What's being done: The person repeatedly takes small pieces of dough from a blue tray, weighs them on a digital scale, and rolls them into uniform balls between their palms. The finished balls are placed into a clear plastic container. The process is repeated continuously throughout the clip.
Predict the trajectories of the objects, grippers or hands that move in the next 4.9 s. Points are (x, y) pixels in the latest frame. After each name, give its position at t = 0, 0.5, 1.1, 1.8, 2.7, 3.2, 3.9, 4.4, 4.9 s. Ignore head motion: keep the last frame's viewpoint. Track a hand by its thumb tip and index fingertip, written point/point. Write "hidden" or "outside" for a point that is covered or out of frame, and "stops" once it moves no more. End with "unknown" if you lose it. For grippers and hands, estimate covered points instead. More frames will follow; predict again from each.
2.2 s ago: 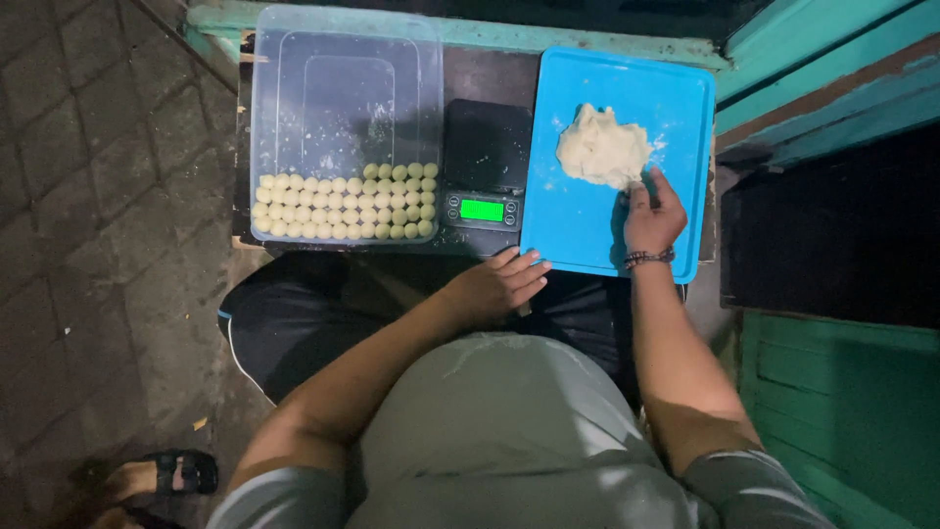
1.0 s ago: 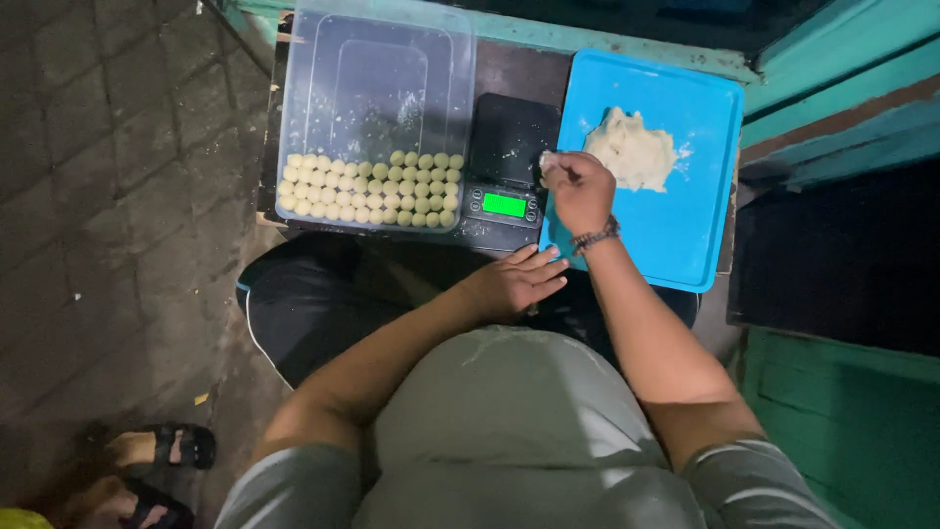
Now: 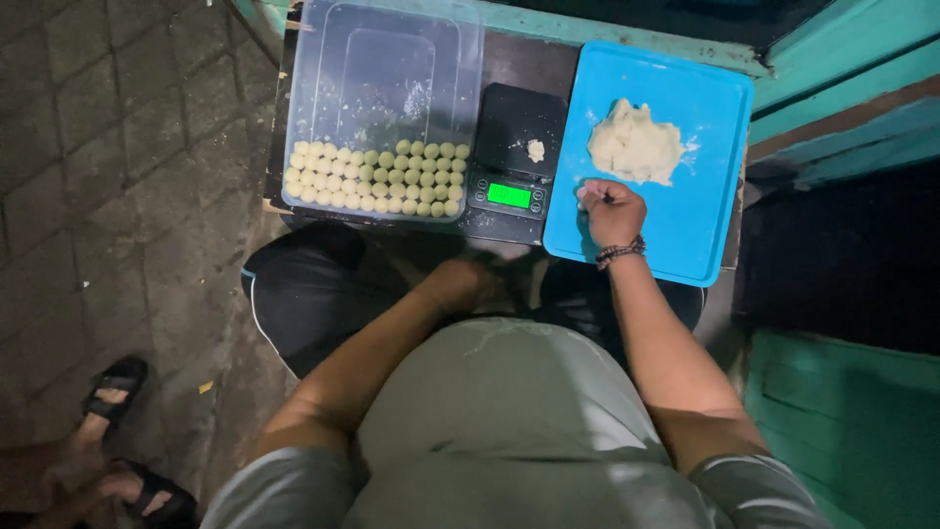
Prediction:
left hand: (495, 292)/(492, 289) (487, 297)/(481, 296) (506, 283)/(511, 275) (485, 163)/(484, 125) (585, 254)/(587, 151) (593, 283)/(609, 178) (589, 259)/(592, 154) (590, 287)/(605, 179) (561, 272)/(557, 167)
right hand: (589, 192)/(588, 188) (592, 188)/(592, 181) (531, 154)/(536, 138) (492, 203)/(480, 209) (585, 167)/(522, 107) (591, 178)/(503, 130) (593, 179)/(527, 121) (602, 259)/(604, 168) (596, 175)/(576, 122)

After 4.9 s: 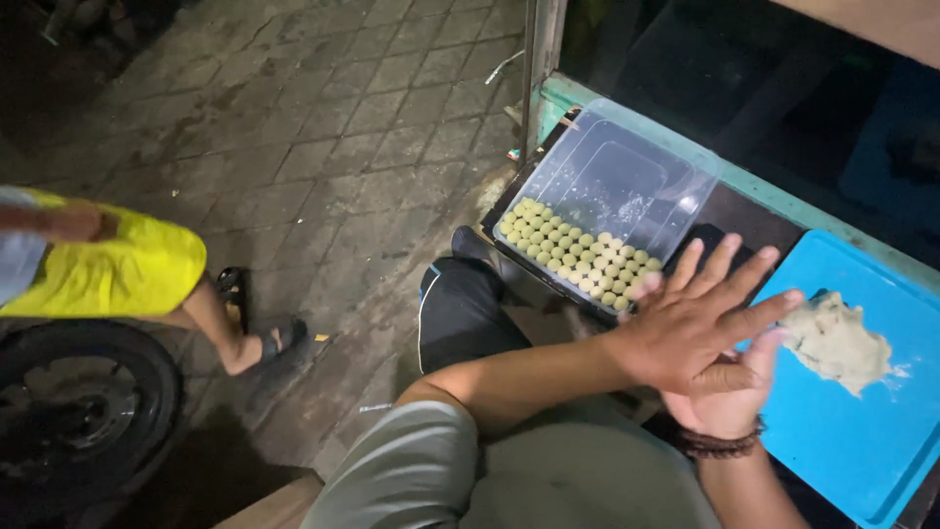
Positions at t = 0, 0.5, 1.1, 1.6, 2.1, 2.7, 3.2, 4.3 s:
small dough piece: hidden hidden hidden (718, 328) hidden hidden (591, 231) (591, 231)
left hand: (755, 400)/(802, 311) (758, 432)/(810, 351) (753, 433)/(807, 340) (728, 347)/(733, 312) (608, 236)/(613, 231) (592, 235)/(591, 229) (661, 385)/(677, 378) (662, 431)/(694, 423)
right hand: (793, 344)/(793, 289) (780, 352)/(755, 309) (746, 321)/(688, 294) (755, 309)/(705, 289) (774, 339)/(736, 321) (843, 405)/(838, 400) (814, 366)/(845, 366) (746, 364)/(753, 360)

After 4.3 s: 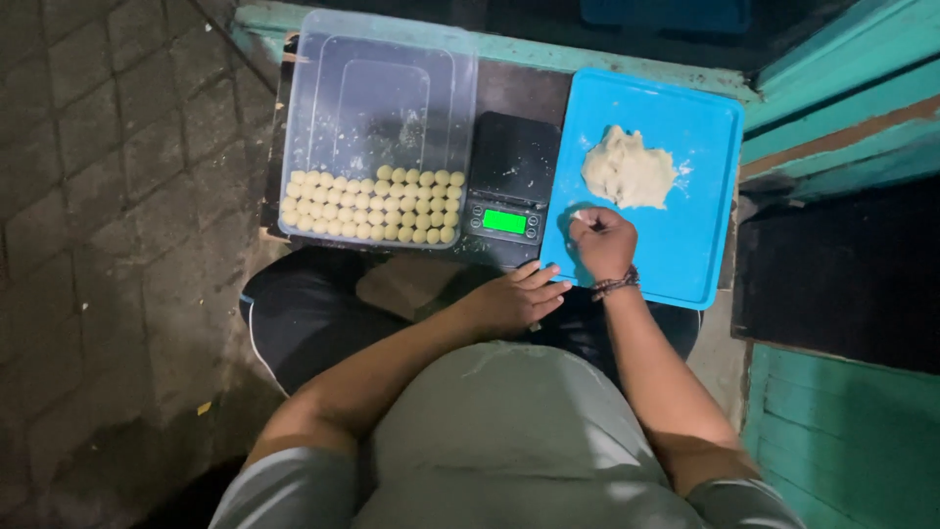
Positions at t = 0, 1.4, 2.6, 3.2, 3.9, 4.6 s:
small dough piece: (579, 216) (526, 181) stops
left hand: (542, 317)/(562, 297) (496, 318)/(501, 312) (491, 316)/(485, 318) (494, 309)/(489, 313) (490, 319)/(482, 321) (487, 315)/(482, 318)
right hand: (577, 222)/(581, 216) (620, 194)/(632, 189) (557, 179)/(552, 175) (533, 180)/(530, 175) (625, 192)/(637, 190) (627, 184)/(634, 183)

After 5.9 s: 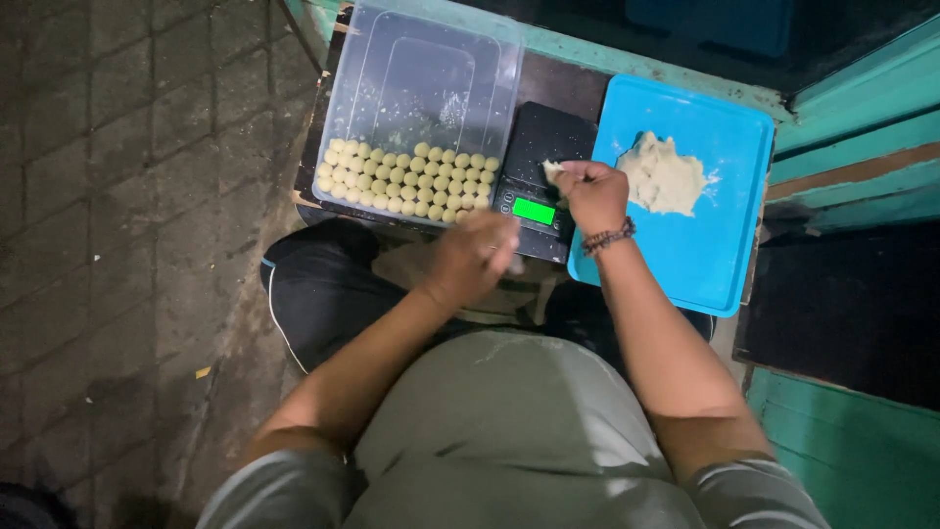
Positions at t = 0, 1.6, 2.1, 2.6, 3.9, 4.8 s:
left hand: (516, 245)/(521, 233) (513, 257)/(521, 179) (613, 360)/(629, 242) (525, 225)/(518, 174) (599, 302)/(616, 198) (580, 303)/(611, 201)
right hand: (560, 177)/(561, 170) (601, 320)/(625, 208) (644, 221)/(558, 169) (611, 277)/(617, 186) (616, 218)/(580, 170) (632, 209)/(562, 153)

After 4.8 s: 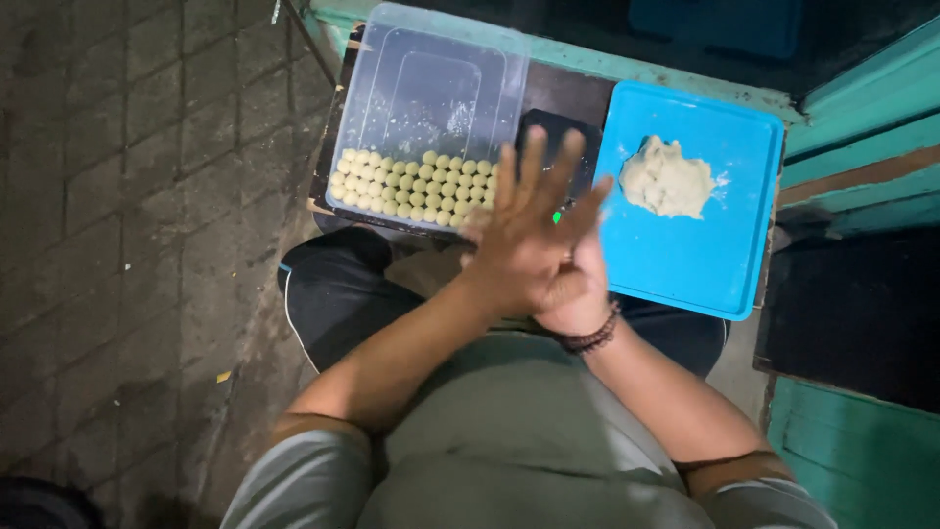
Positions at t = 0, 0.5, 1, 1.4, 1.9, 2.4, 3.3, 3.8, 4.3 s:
small dough piece: hidden hidden hidden hidden (567, 229) (502, 196) (420, 155) stops
left hand: (578, 297)/(608, 197) (572, 314)/(591, 239) (594, 285)/(594, 185) (568, 253)/(562, 158) (574, 238)/(577, 217) (424, 150)/(420, 136) (503, 216)/(504, 207) (570, 302)/(588, 293) (566, 299)/(590, 286)
right hand: (635, 208)/(565, 154) (635, 237)/(585, 166) (620, 202)/(531, 162) (541, 237)/(517, 230) (603, 199)/(554, 180) (652, 218)/(628, 214) (675, 208)/(689, 200) (666, 194)/(679, 192) (683, 213)/(688, 195)

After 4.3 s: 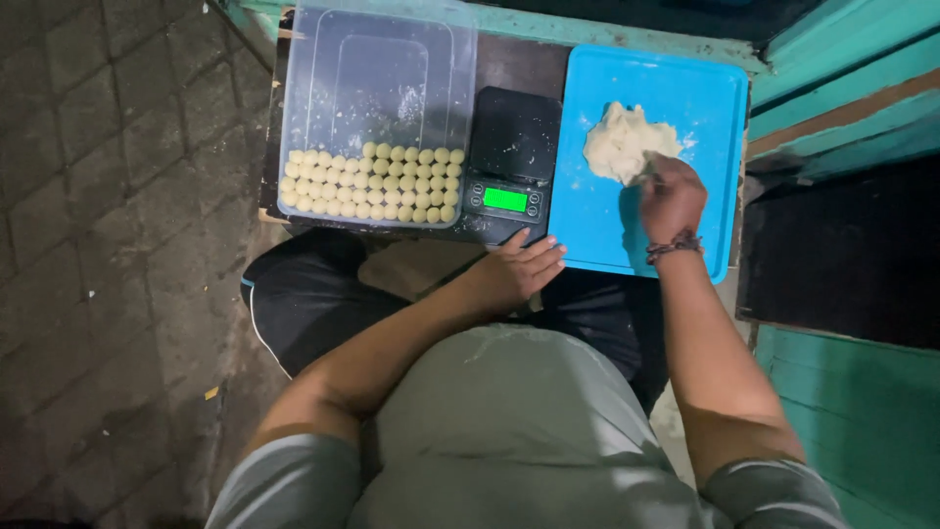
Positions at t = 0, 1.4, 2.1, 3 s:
small dough piece: (648, 166) (538, 149) stops
right hand: (650, 178)/(652, 159) (542, 157)/(545, 146) (633, 176)/(648, 167) (587, 171)/(594, 164)

